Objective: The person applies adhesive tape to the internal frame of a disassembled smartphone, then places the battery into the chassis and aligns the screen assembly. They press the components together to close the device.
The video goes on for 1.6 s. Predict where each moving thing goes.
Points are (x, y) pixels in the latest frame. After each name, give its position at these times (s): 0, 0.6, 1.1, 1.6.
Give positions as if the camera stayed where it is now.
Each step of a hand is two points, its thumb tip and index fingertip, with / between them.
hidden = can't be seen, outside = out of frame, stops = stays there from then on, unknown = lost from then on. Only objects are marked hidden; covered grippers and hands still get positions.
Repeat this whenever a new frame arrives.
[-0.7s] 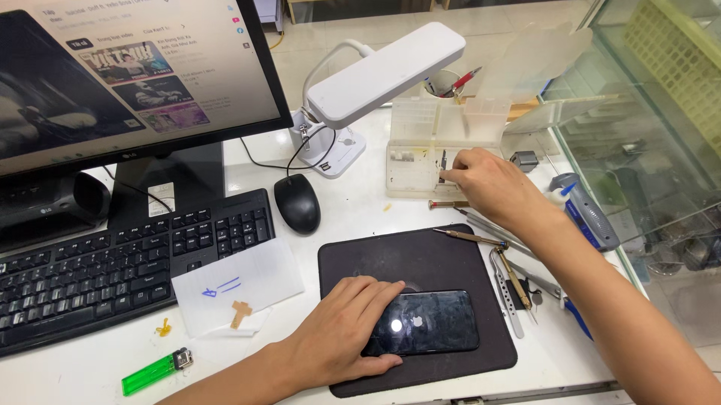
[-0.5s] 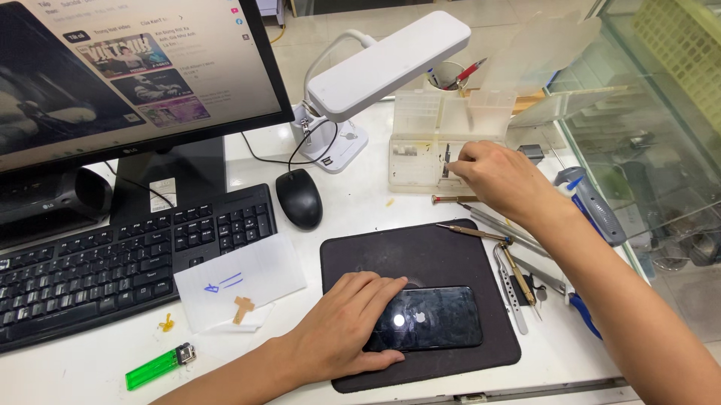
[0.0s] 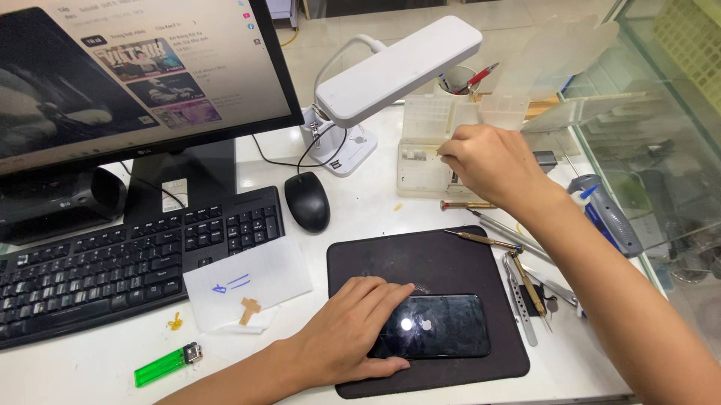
tiny metal screw: hidden (421, 150) (423, 154) (446, 203)
right hand: (448, 161)/(445, 155) (424, 156)/(426, 147) (425, 161)/(432, 152) (459, 212)/(463, 204)

